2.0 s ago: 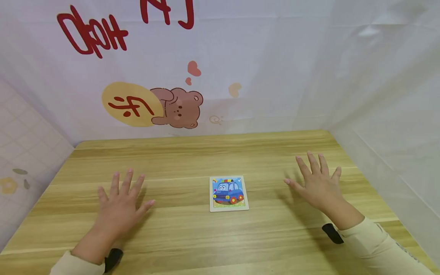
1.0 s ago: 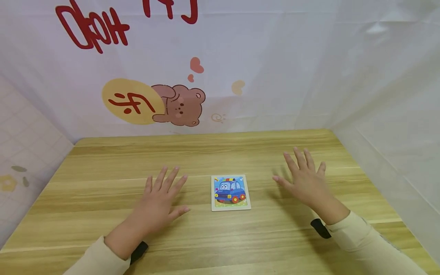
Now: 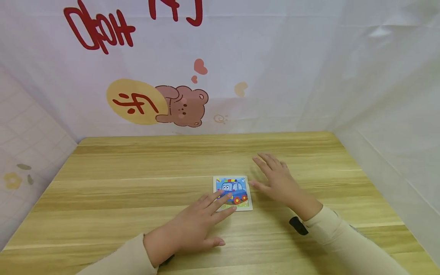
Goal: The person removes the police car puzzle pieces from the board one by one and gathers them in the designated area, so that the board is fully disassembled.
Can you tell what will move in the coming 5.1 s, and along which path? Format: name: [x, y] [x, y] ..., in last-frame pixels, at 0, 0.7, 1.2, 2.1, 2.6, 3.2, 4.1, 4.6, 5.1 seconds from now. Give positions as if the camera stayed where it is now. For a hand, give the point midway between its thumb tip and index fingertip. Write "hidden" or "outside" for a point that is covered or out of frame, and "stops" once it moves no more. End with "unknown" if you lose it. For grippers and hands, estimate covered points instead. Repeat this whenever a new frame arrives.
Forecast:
light blue corner puzzle piece with yellow mark: [221, 183] [221, 183] [221, 183] [220, 182] [221, 182] [222, 181] [221, 181] [220, 181] [227, 175]
left hand: [230, 228] [240, 246] stops
right hand: [252, 171] [233, 175] [225, 176] [222, 180] [220, 183] [220, 183] [221, 183] [220, 180] [228, 173]

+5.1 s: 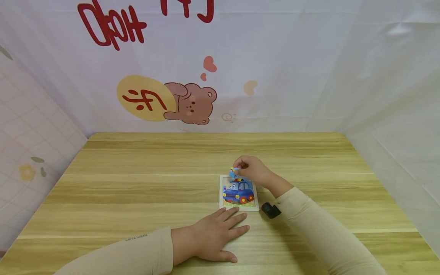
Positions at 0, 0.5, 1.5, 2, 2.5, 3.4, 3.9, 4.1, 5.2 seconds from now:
light blue corner puzzle piece with yellow mark: [234, 174] [249, 170] [265, 178] stops
right hand: [235, 172] [250, 169] [264, 175] [267, 178] [267, 178] [267, 179] [260, 171] [252, 172] [237, 183]

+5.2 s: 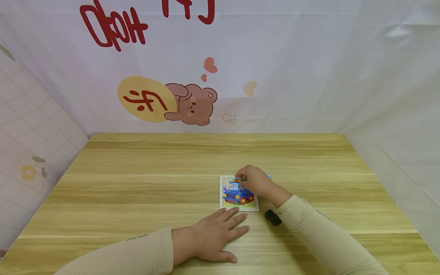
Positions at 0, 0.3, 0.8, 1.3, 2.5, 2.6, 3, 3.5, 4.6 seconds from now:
puzzle piece with red and yellow siren: [237, 181] [237, 181] [237, 181] [236, 181] [237, 181] [237, 181] [237, 181] [237, 181] [256, 172]
right hand: [238, 183] [237, 184] [236, 185] [237, 184] [237, 184] [237, 184] [236, 185] [237, 185] [257, 171]

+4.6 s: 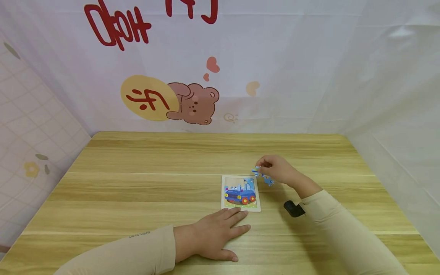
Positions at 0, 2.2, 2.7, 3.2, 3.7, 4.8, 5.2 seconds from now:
puzzle piece with red and yellow siren: [258, 171] [285, 180] stops
right hand: [258, 170] [284, 178] [284, 179] [284, 179] [280, 174] [251, 180] [250, 182]

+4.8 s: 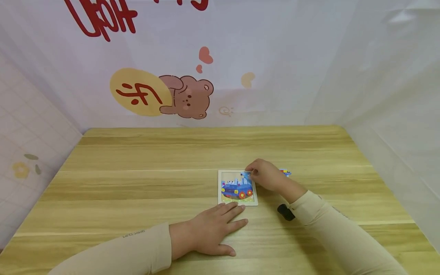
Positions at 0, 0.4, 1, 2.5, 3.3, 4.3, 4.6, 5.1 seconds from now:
light blue corner puzzle piece with dark dot: [247, 176] [247, 177] [247, 176] [247, 174] [245, 174] [268, 167] [281, 167] [292, 168]
right hand: [248, 175] [247, 178] [245, 181] [244, 179] [244, 174] [267, 165] [280, 165] [290, 165]

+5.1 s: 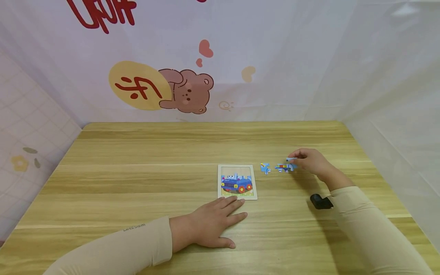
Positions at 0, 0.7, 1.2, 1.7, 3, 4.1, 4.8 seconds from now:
light blue corner puzzle piece with dark dot: [291, 163] [300, 167] [300, 167] [300, 168] [300, 167] hidden [299, 167]
right hand: [290, 161] [298, 163] [299, 165] [299, 165] [299, 165] [269, 159] [245, 167]

